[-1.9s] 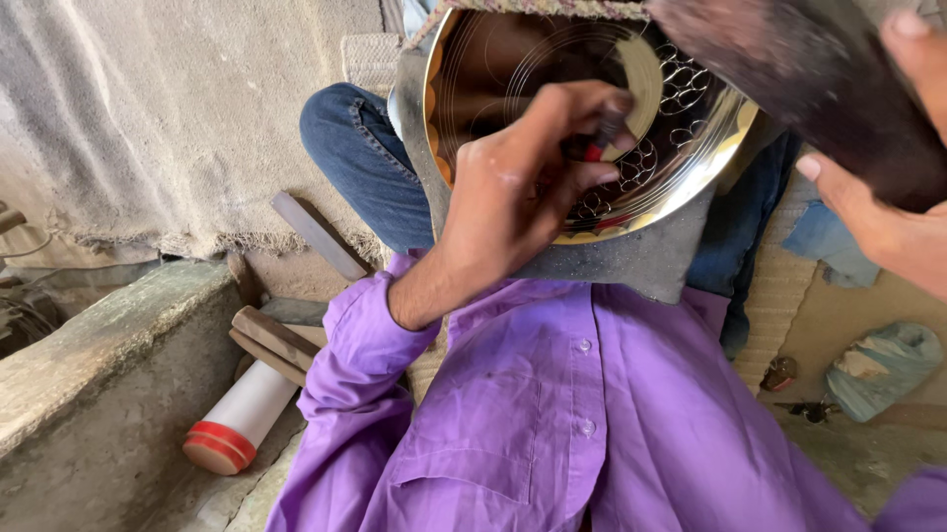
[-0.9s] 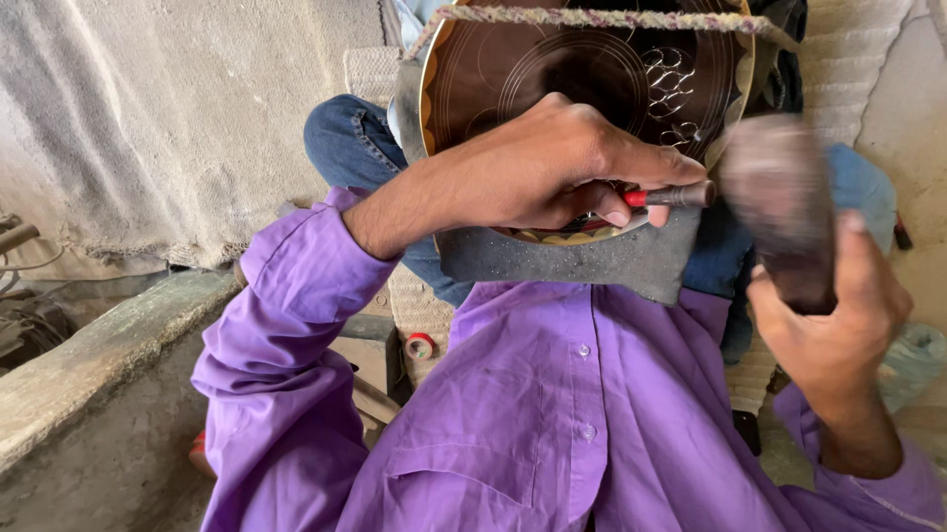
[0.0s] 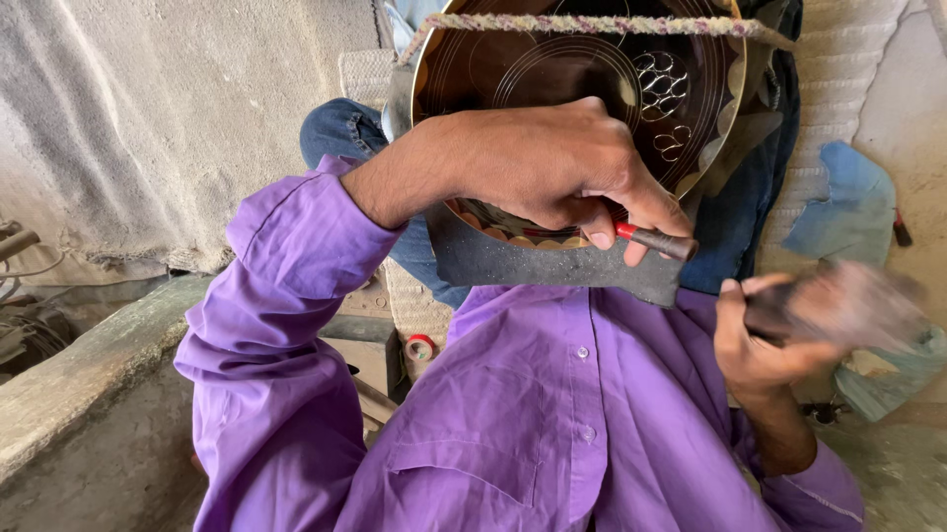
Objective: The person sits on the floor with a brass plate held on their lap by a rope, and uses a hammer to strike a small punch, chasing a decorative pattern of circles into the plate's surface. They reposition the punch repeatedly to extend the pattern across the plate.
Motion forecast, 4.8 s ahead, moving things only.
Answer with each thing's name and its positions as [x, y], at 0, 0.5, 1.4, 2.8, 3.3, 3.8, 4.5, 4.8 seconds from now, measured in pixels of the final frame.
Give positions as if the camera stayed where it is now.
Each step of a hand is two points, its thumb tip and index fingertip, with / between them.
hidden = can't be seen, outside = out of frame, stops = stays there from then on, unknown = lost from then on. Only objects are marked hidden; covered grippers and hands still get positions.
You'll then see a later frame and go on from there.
metal punch with red band: [651, 239] [651, 238] [625, 169] [519, 178] [523, 184] [555, 144] [634, 237] [635, 225]
dark wooden mallet stick: [836, 310] [849, 365] [839, 200] [686, 115] [692, 120] [727, 133] [833, 339] [755, 271]
left hand: [612, 257]/[706, 237] [614, 257]/[703, 236] [597, 205]/[648, 123] [542, 186]/[496, 144] [539, 182]/[499, 137] [563, 180]/[563, 116] [597, 261]/[689, 227] [594, 244]/[678, 210]
right hand: [736, 290]/[842, 299] [740, 290]/[799, 295] [767, 256]/[885, 220] [835, 109]/[722, 71] [837, 128]/[765, 51] [827, 188]/[796, 87] [735, 311]/[871, 320] [709, 297]/[790, 275]

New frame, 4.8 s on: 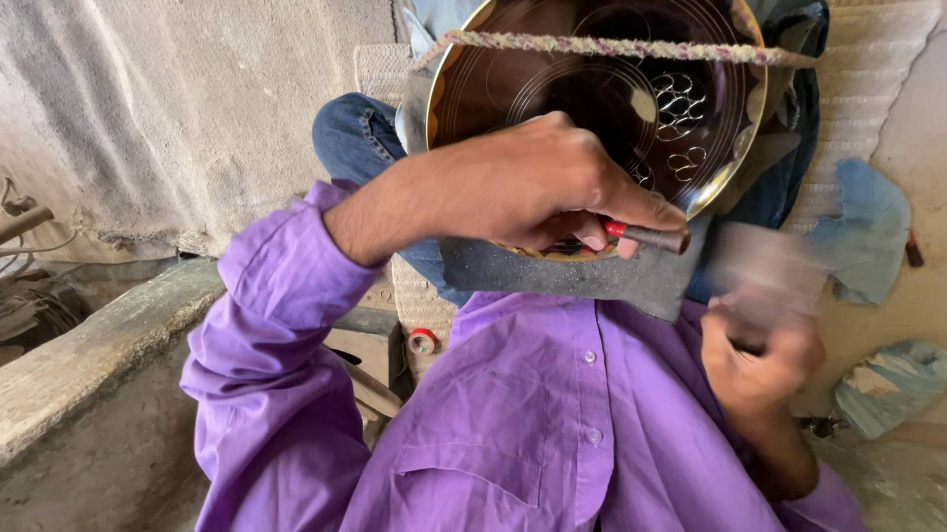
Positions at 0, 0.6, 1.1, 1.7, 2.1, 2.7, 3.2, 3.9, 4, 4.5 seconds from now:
metal punch with red band: [644, 235] [555, 156] [520, 152] [588, 164] [640, 199] [634, 241] [615, 169] [532, 132] [537, 135] [611, 144]
dark wooden mallet stick: [762, 284] [713, 138] [820, 45] [750, 133] [822, 192] [735, 280] [871, 166] [928, 64] [913, 79] [893, 116]
left hand: [601, 251]/[688, 223] [561, 182]/[558, 132] [546, 168]/[508, 126] [581, 186]/[598, 126] [604, 214]/[682, 171] [598, 259]/[683, 242] [581, 190]/[631, 131] [555, 157]/[525, 114] [555, 157]/[529, 115] [589, 177]/[610, 113]
right hand: [714, 306]/[797, 290] [813, 220]/[808, 113] [852, 148]/[788, 65] [819, 208]/[843, 114] [762, 268]/[861, 199] [721, 307]/[830, 311] [784, 250]/[878, 175] [851, 151]/[822, 63] [850, 148]/[808, 68] [845, 203]/[859, 199]

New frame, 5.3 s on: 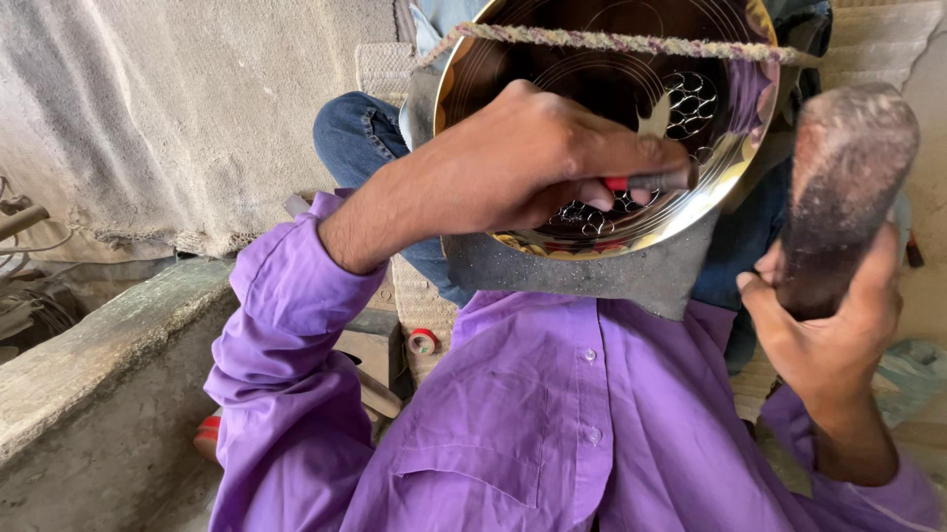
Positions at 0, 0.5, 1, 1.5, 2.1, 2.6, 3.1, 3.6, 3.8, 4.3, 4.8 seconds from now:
metal punch with red band: [648, 180] [640, 199] [607, 55] [599, 128] [674, 182] [684, 216] [674, 211] [655, 166] [634, 155] [511, 174] [511, 190]
dark wooden mallet stick: [839, 199] [752, 236] [779, 105] outside [900, 218] [892, 333] [786, 220] [870, 125] [843, 114] [742, 89] [798, 34]
left hand: [594, 201]/[685, 151] [601, 217]/[686, 177] [594, 106]/[612, 37] [620, 164]/[614, 106] [635, 223]/[701, 143] [641, 244]/[734, 191] [639, 235]/[722, 178] [611, 204]/[669, 123] [594, 195]/[639, 116] [550, 184]/[495, 152] [551, 191]/[494, 167]
right hand: [757, 277]/[873, 215] [761, 275]/[830, 242] [698, 201]/[865, 128] [793, 121]/outside [767, 267]/[863, 230] [840, 311]/outside [784, 276]/[866, 220] [821, 239]/[893, 126] [835, 219]/[880, 100] [863, 146]/[845, 61] [858, 115]/[786, 62]

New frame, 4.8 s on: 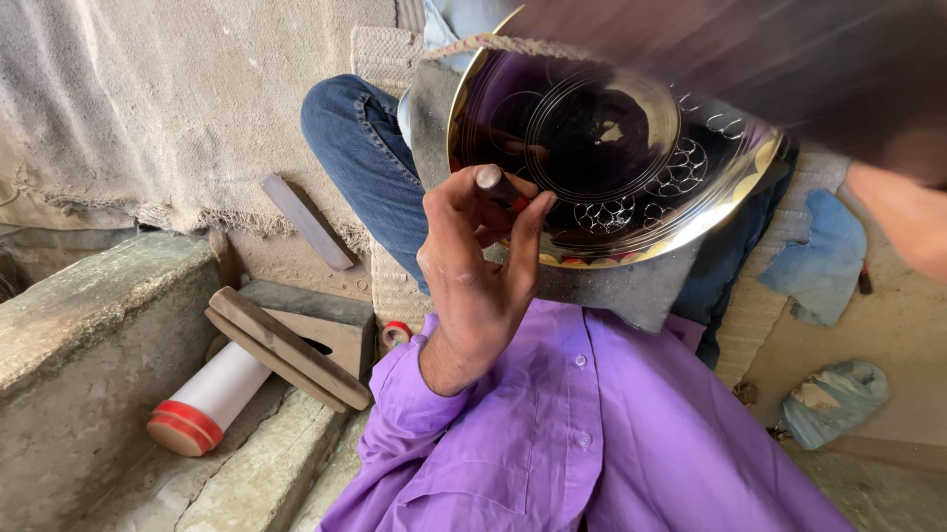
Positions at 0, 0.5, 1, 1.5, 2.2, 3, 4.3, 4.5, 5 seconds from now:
metal punch with red band: [502, 191] [546, 170] [580, 171] [627, 185] [608, 181] [534, 175] [639, 180] [654, 197] [651, 227]
dark wooden mallet stick: [784, 66] [812, 70] [782, 95] [798, 180] [748, 180] [717, 99] [878, 151] [872, 194] [739, 260]
left hand: [541, 195]/[487, 167] [565, 199]/[540, 144] [577, 203]/[576, 149] [599, 221]/[638, 155] [575, 204]/[614, 140] [564, 196]/[523, 150] [613, 220]/[643, 141] [610, 234]/[673, 166] [612, 242]/[696, 198]
right hand: [831, 149]/[772, 92] [866, 157]/[788, 87] [865, 196]/[789, 117] [782, 267]/[863, 184] [793, 253]/[827, 157] [848, 157]/[782, 77] [819, 257]/[843, 247] [803, 283]/[830, 283] [724, 307]/[806, 260]

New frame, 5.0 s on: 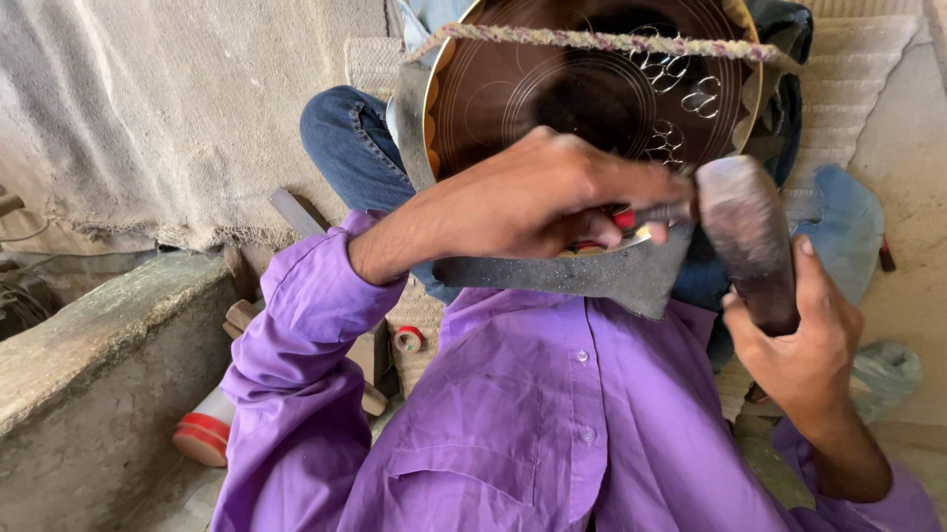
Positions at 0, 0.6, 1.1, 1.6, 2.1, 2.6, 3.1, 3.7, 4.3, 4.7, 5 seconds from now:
metal punch with red band: [651, 214] [649, 233] [630, 182] [544, 153] [508, 163] [554, 146] [609, 158] [529, 80] [535, 116] [590, 100] [627, 124]
dark wooden mallet stick: [750, 244] [864, 320] [756, 183] [804, 83] [762, 50] [734, 84] [784, 108] [857, 115] [904, 39] [898, 141] [908, 118]
round brass plate: [592, 103] [592, 103] [592, 103] [592, 103] [592, 103] [592, 103] [592, 103] [592, 103] [607, 98] [613, 93] [611, 101]
left hand: [613, 233]/[694, 182] [599, 248]/[689, 218] [584, 209]/[652, 143] [551, 182]/[540, 130] [544, 179]/[494, 148] [568, 180]/[546, 121] [587, 195]/[611, 124] [545, 116]/[549, 41] [569, 131]/[537, 82] [604, 143]/[586, 65] [616, 157]/[622, 79]
right hand: [739, 293]/[819, 239] [759, 305]/[897, 310] [781, 256]/[856, 186] [859, 175]/[790, 94] [848, 142]/[780, 56] [818, 150]/[779, 51] [827, 206]/[846, 105] [719, 207]/[864, 121] [781, 91]/outside [763, 152]/[931, 93] [761, 201]/[863, 155]

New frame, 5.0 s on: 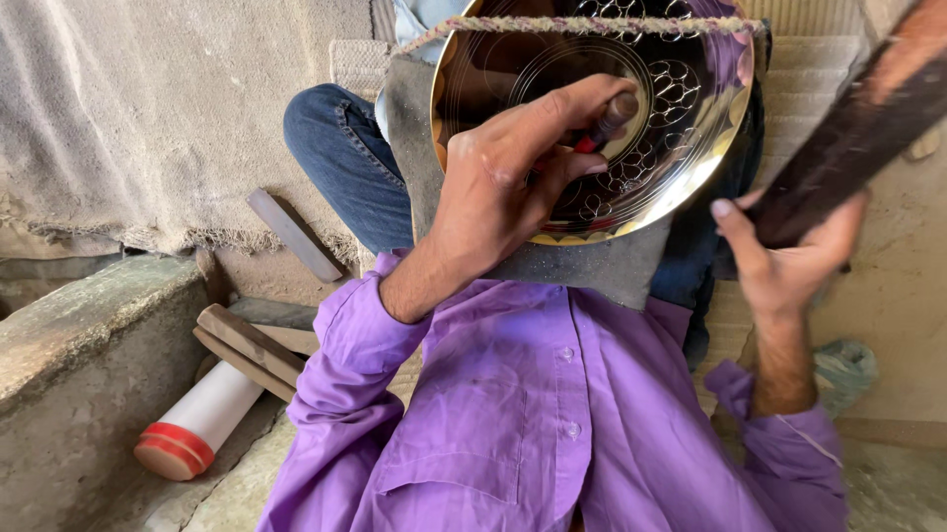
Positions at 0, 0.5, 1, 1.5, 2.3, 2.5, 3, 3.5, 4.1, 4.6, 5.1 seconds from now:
metal punch with red band: [607, 124] [609, 127] [582, 138] [549, 142] [611, 129] [614, 124] [635, 143] [638, 184] [645, 183] [642, 198] [558, 130]
dark wooden mallet stick: [855, 130] [873, 240] [715, 105] [723, 77] [816, 70] [903, 82] [864, 138] [746, 199] [792, 220] [841, 234] [727, 126]
left hand: [597, 157]/[603, 80] [596, 163]/[605, 88] [586, 157]/[588, 96] [565, 160]/[538, 112] [587, 157]/[592, 98] [597, 160]/[607, 90] [599, 178]/[643, 113] [595, 201]/[671, 149] [608, 205]/[678, 157] [572, 205]/[683, 172] [558, 157]/[563, 104]
right hand: [728, 207]/[818, 164] [859, 219]/[871, 224] [819, 177]/[851, 69] [839, 131]/[797, 68] [815, 139]/[807, 92] [856, 153]/[862, 142] [800, 226]/[825, 201] [757, 255]/[847, 192] [745, 279]/[846, 245] [751, 261]/[824, 218] [810, 200]/[833, 91]

